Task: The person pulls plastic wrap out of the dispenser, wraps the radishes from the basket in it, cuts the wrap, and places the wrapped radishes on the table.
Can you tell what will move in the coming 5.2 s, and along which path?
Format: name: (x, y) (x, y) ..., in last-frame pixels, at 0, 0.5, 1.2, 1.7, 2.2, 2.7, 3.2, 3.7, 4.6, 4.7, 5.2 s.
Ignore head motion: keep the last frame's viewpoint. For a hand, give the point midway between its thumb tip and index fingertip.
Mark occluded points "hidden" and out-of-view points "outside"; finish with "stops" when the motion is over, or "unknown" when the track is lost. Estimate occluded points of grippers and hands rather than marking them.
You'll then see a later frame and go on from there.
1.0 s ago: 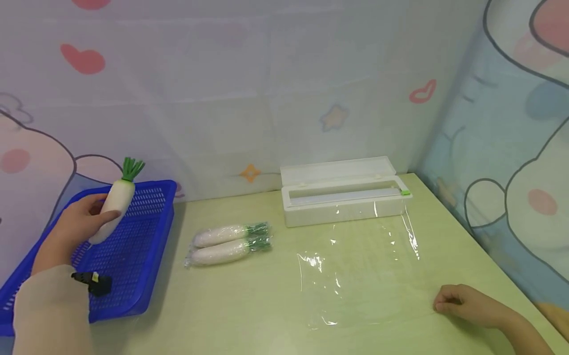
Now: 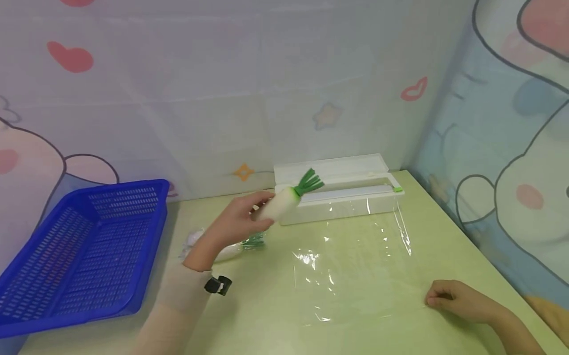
white radish with green leaves: (279, 204) (348, 240) (362, 268) (361, 267) (359, 264) stops
left hand: (274, 208) (335, 240) (351, 264) (351, 263) (348, 261) (324, 258) (309, 306) (302, 310) (301, 273) (299, 266) (298, 252)
right hand: (418, 295) (418, 295) (419, 295) (418, 295) (418, 295) (419, 295) (419, 295) (419, 295) (414, 255) (412, 249) (401, 233)

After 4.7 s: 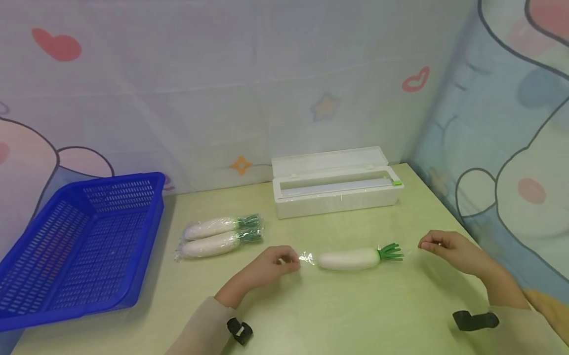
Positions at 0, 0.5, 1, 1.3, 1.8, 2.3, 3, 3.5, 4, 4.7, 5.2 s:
white radish with green leaves: (356, 258) (356, 258) (356, 258) (356, 258) (356, 258) (353, 258) (349, 246) (348, 239) (345, 234) (344, 226) (347, 226)
clear plastic wrap sheet: (354, 251) (352, 249) (351, 251) (351, 252) (350, 252) (349, 252) (346, 243) (345, 235) (343, 230) (341, 223) (344, 223)
left hand: (297, 261) (295, 247) (293, 252) (292, 255) (309, 246) (331, 258) (327, 248) (324, 242) (323, 231) (321, 224) (326, 222)
right hand: (411, 244) (400, 228) (392, 239) (395, 238) (394, 221) (360, 251) (356, 239) (354, 234) (350, 229) (348, 219) (350, 218)

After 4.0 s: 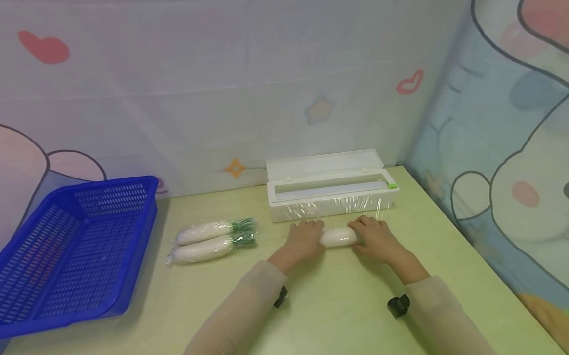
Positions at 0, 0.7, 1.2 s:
right hand: (345, 232) (344, 222) (345, 221)

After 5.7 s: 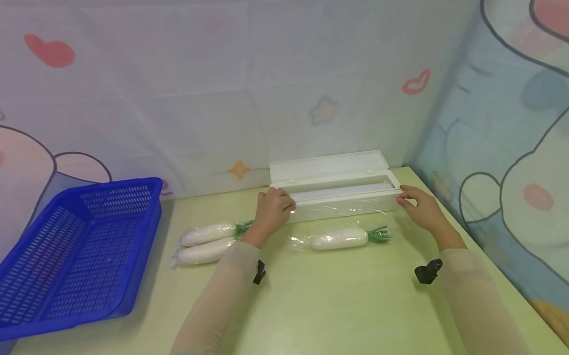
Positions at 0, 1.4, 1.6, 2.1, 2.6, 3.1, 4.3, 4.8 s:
white radish with green leaves: (347, 238) (347, 238) (347, 238) (349, 244) (350, 244) (349, 243) (316, 249) (306, 252)
clear plastic wrap sheet: (342, 236) (347, 238) (347, 239) (348, 244) (349, 244) (349, 243) (316, 249) (306, 252)
left hand: (293, 205) (295, 249) (293, 250) (286, 251) (296, 240) (299, 250) (299, 205) (282, 209)
right hand: (389, 198) (399, 235) (397, 239) (392, 240) (397, 225) (384, 238) (335, 305) (336, 301)

